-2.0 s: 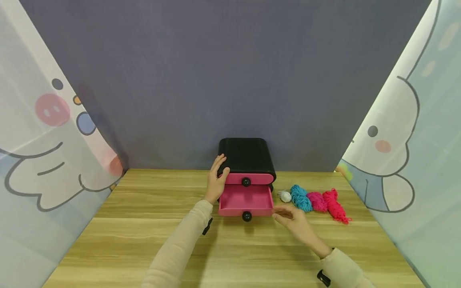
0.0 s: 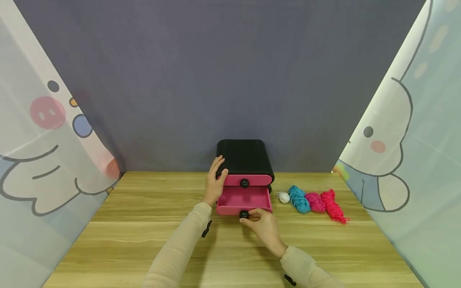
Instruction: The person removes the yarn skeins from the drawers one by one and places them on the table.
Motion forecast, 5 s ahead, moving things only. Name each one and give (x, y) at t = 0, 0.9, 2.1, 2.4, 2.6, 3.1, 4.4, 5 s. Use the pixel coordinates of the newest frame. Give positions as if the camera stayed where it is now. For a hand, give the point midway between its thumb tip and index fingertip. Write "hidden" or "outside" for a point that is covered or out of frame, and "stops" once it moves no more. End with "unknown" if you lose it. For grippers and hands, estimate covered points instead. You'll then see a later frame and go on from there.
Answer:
pink middle drawer with black knob: (244, 202) (245, 199) (244, 197) (244, 195) (244, 194) stops
right hand: (243, 222) (244, 210) (244, 202) (244, 200) (244, 200) (243, 199) (244, 208) (241, 208)

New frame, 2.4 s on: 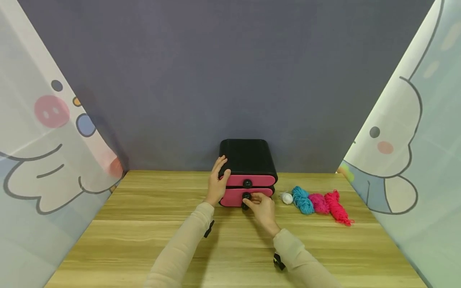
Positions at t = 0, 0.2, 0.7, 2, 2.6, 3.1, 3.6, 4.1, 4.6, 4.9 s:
right hand: (246, 201) (246, 200) (246, 199) (246, 208) (243, 209) (244, 212) (245, 216) (246, 219) (246, 225) (247, 229)

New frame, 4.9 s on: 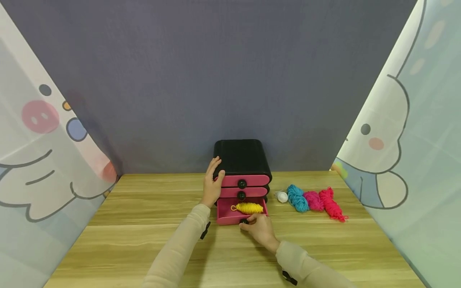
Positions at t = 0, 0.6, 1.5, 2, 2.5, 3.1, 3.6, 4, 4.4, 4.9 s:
yellow yarn skein: (249, 208) (249, 208) (249, 208) (249, 208) (249, 208) (249, 209) (248, 207) (248, 208) (249, 202) (258, 203)
right hand: (243, 229) (243, 234) (248, 229) (252, 221) (252, 205) (246, 208) (242, 214) (243, 214) (244, 209) (255, 210)

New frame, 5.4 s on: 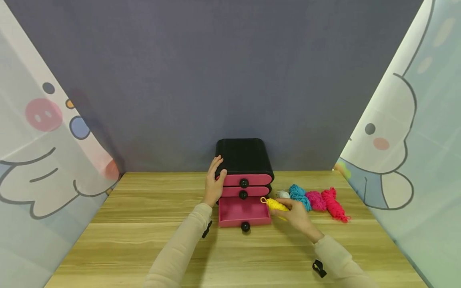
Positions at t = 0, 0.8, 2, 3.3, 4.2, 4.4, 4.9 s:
yellow yarn skein: (277, 206) (298, 205) (348, 199) (346, 207) (346, 209) stops
right hand: (275, 209) (298, 205) (352, 200) (351, 207) (350, 199) (342, 197) (314, 199)

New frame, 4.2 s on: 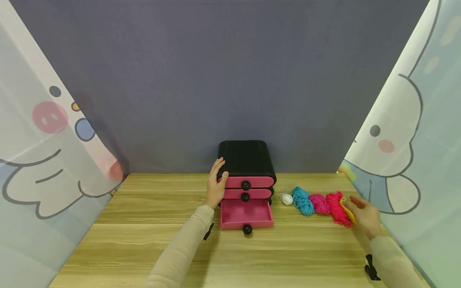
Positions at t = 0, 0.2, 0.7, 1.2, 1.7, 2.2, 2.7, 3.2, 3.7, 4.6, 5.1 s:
right hand: (354, 202) (345, 200) (316, 202) (288, 217) (272, 232) (264, 233) (258, 234) (253, 233) (249, 232) (245, 231) (244, 227)

